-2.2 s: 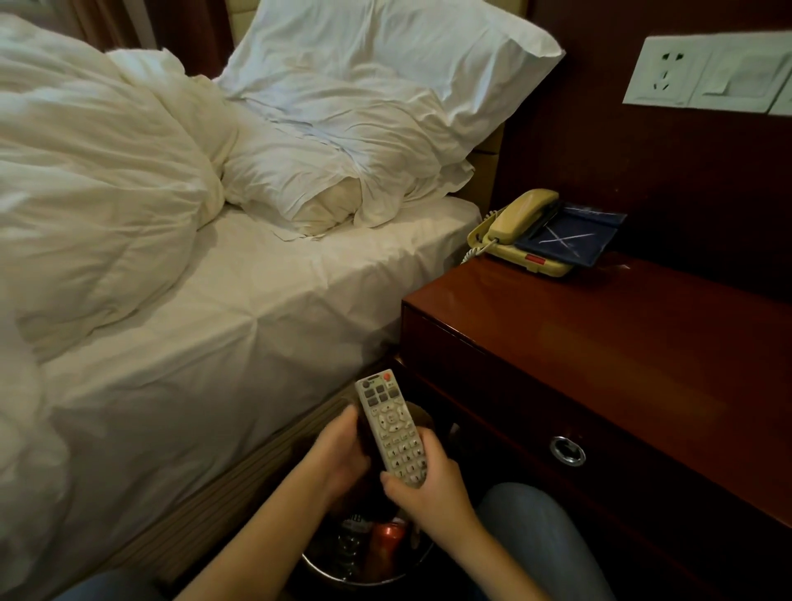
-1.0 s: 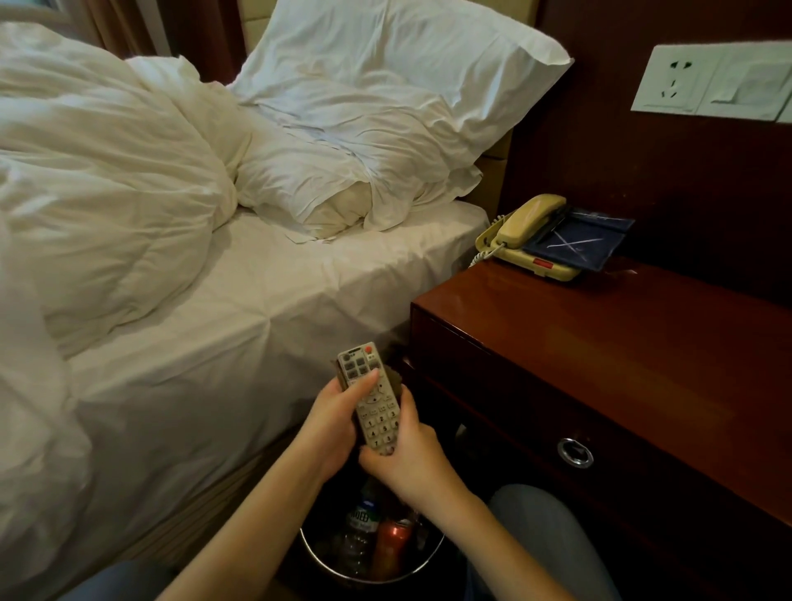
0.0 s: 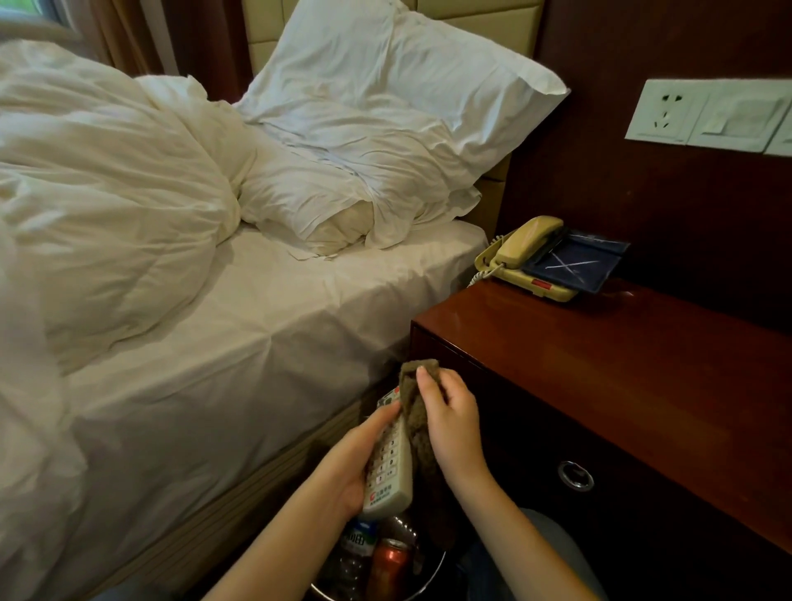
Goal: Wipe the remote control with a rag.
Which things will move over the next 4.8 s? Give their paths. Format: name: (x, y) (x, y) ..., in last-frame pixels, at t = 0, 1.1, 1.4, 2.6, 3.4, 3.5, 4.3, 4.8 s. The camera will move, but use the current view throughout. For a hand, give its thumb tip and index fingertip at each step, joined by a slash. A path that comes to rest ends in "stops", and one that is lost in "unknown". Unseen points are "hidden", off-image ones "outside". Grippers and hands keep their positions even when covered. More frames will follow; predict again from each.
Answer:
grey remote control: (389, 456) (350, 428) (352, 433) (351, 417) (354, 449) (358, 428) (367, 437) (367, 458)
brown rag: (422, 427) (343, 400) (361, 434) (380, 425) (371, 387) (380, 399) (397, 364) (373, 388)
left hand: (408, 404)/(422, 424) (335, 358)/(370, 364) (351, 357)/(367, 364) (326, 336)/(372, 348) (343, 345)/(393, 354) (347, 345)/(392, 356) (381, 359)/(399, 370) (345, 354)/(376, 363)
right hand: (417, 371)/(403, 374) (345, 410)/(338, 369) (364, 455)/(344, 410) (374, 497)/(351, 449) (352, 439)/(335, 397) (357, 462)/(340, 422) (393, 368)/(387, 331) (356, 429)/(330, 406)

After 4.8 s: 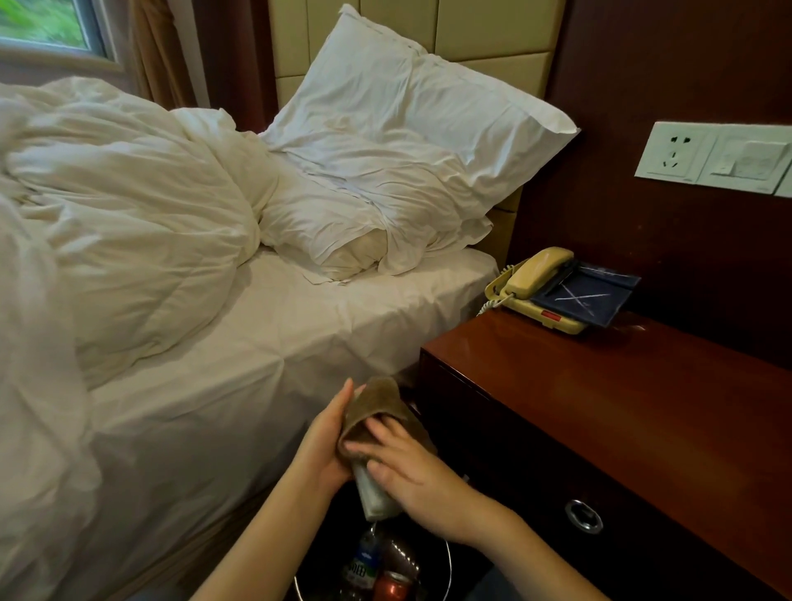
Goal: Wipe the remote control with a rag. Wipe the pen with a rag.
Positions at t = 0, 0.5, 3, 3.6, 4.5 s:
grey remote control: (372, 486) (378, 463) hidden outside outside
brown rag: (381, 415) (454, 502) outside outside outside
left hand: (355, 379)/(385, 389) (361, 374)/(387, 392) outside outside outside
right hand: (364, 455)/(338, 432) (439, 424)/(423, 383) outside outside outside

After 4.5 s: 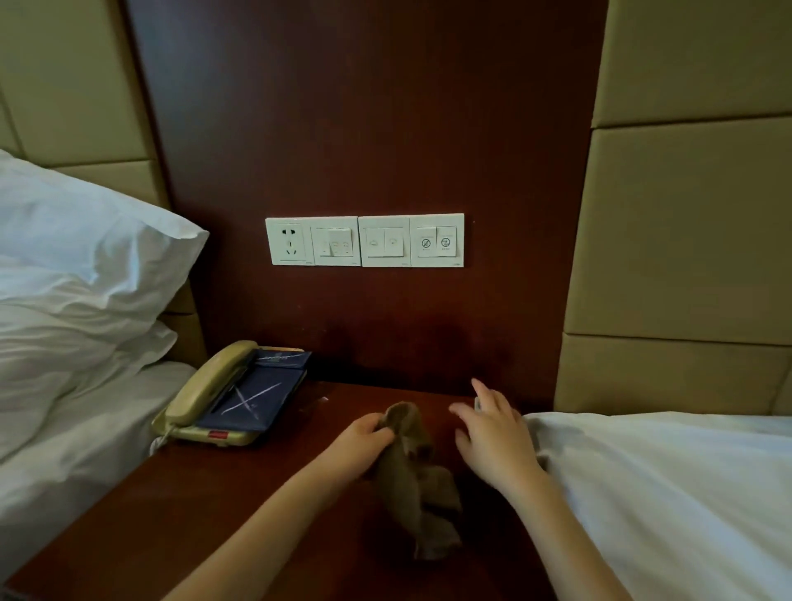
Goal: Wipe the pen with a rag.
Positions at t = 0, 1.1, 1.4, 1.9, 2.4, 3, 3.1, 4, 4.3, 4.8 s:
grey remote control: (479, 406) (491, 435) stops
brown rag: (416, 481) (338, 525) (325, 494) (235, 409) (33, 543) outside outside outside outside outside
black pen: hidden hidden hidden (201, 428) (3, 549) outside outside hidden hidden outside
left hand: (399, 433)/(411, 431) (232, 399)/(221, 387) (240, 403)/(236, 396) (207, 416)/(205, 435) outside/(25, 576) outside outside outside outside outside
right hand: (456, 423)/(448, 397) (334, 496)/(351, 470) (334, 472)/(328, 459) (255, 337)/(248, 342) (52, 427)/(58, 431) outside outside outside outside outside

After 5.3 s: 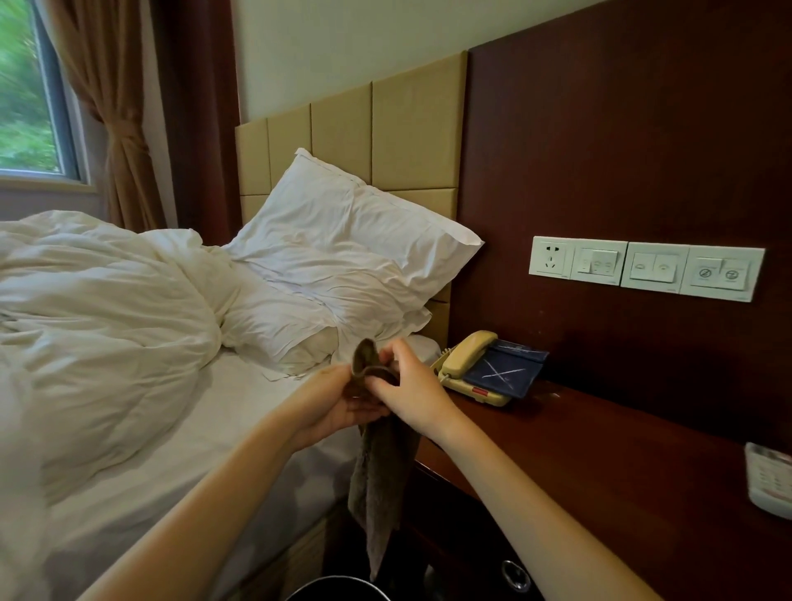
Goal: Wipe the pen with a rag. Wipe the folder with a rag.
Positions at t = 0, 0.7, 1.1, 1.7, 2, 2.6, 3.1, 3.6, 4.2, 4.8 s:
brown rag: (381, 456) (387, 458) (402, 483) (409, 433) (422, 477) (466, 467) (535, 476) (518, 450) (471, 418) (431, 372)
black pen: (391, 428) (433, 455) (370, 387) (413, 421) (374, 381) (513, 356) (675, 407) (689, 429) (705, 455) (705, 455)
dark blue folder: (507, 368) (507, 368) (507, 368) (507, 368) (507, 368) (507, 368) (507, 368) (507, 368) (507, 368) (513, 344)
left hand: (373, 372)/(394, 373) (377, 385)/(391, 400) (356, 356)/(359, 387) (375, 377)/(387, 389) (348, 354)/(364, 366) (489, 425)/(497, 418) (547, 428)/(557, 434) (523, 404)/(536, 407) (467, 367)/(479, 374) (414, 329)/(427, 345)
right hand: (361, 373)/(373, 362) (369, 400)/(380, 379) (383, 410)/(389, 397) (376, 378)/(381, 371) (392, 415)/(396, 396) (498, 371)/(485, 375) (653, 408)/(662, 416) (706, 461)/(695, 448) (539, 381)/(544, 394) (529, 359)/(533, 366)

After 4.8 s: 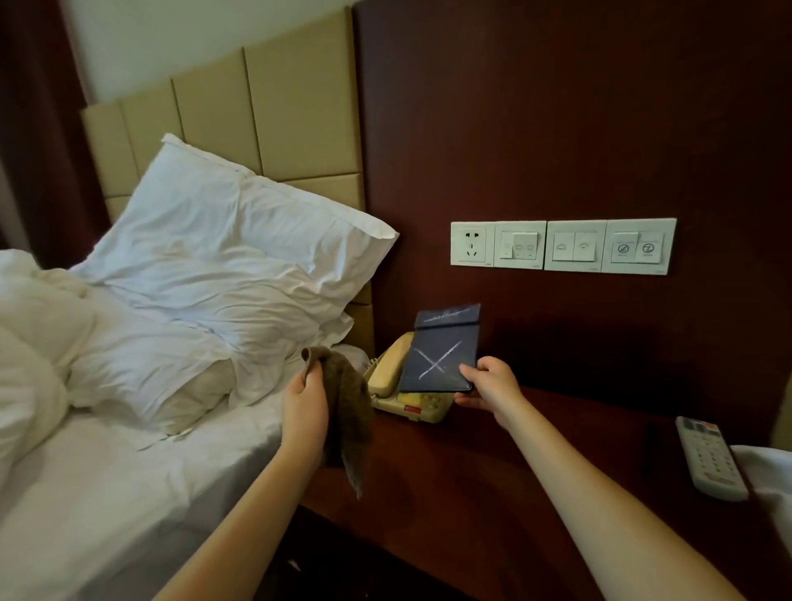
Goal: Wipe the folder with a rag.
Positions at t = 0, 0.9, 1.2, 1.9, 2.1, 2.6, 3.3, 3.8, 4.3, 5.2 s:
brown rag: (345, 411) (194, 523) (220, 482) (318, 458) (352, 464) (328, 454) (354, 459) (375, 465) (357, 471) (288, 451)
dark blue folder: (442, 349) (298, 482) (303, 496) (385, 447) (390, 433) (354, 422) (329, 415) (378, 407) (387, 417) (365, 427)
left hand: (318, 358)/(336, 377) (183, 349)/(202, 367) (314, 442)/(325, 437) (417, 465)/(402, 417) (456, 494)/(422, 443) (387, 448)/(377, 399) (387, 419)/(384, 385) (385, 433)/(385, 405) (342, 414)/(350, 430) (294, 373)/(305, 390)
right hand: (460, 365)/(465, 373) (342, 479)/(347, 486) (324, 488)/(322, 490) (416, 441)/(397, 441) (423, 443)/(406, 449) (407, 439)/(392, 442) (407, 433)/(387, 438) (400, 427)/(389, 438) (414, 388)/(403, 406) (427, 356)/(411, 386)

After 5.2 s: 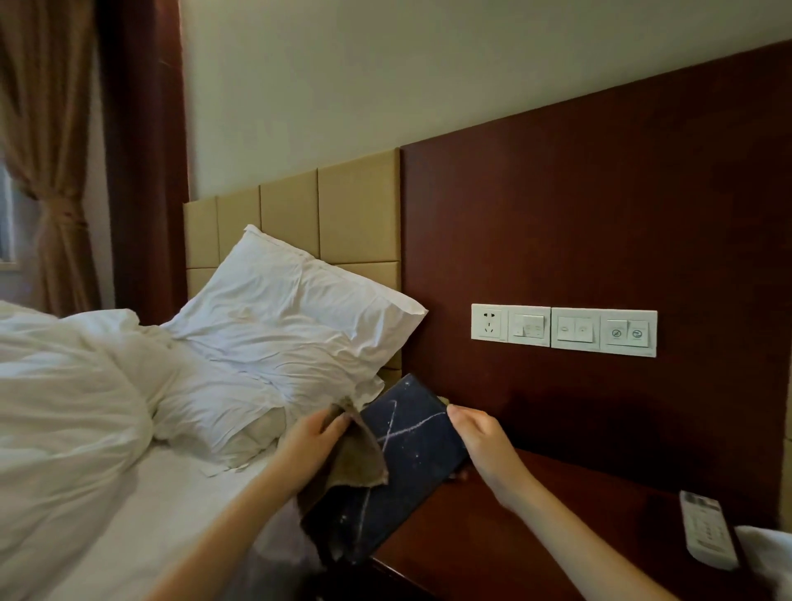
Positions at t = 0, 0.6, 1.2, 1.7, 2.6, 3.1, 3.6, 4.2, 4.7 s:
brown rag: (340, 471) (347, 456) (349, 465) (360, 478) (371, 462) (320, 449) (328, 464) (439, 413) (419, 406)
dark blue folder: (396, 461) (403, 443) hidden hidden (371, 487) (367, 444) (381, 464) (383, 451) (351, 459)
left hand: (348, 412)/(356, 425) (389, 457)/(377, 410) (405, 460)/(412, 409) (430, 466)/(431, 416) (380, 413)/(382, 422) (317, 396)/(336, 407) (321, 424)/(327, 409) (347, 446)/(353, 464) (325, 435)/(330, 428)
right hand: (446, 407)/(432, 431) (433, 412)/(420, 434) (419, 430)/(397, 439) (427, 429)/(408, 430) (409, 413)/(390, 432) (394, 446)/(369, 456) (407, 438)/(383, 452) (396, 426)/(396, 408) (401, 406)/(403, 396)

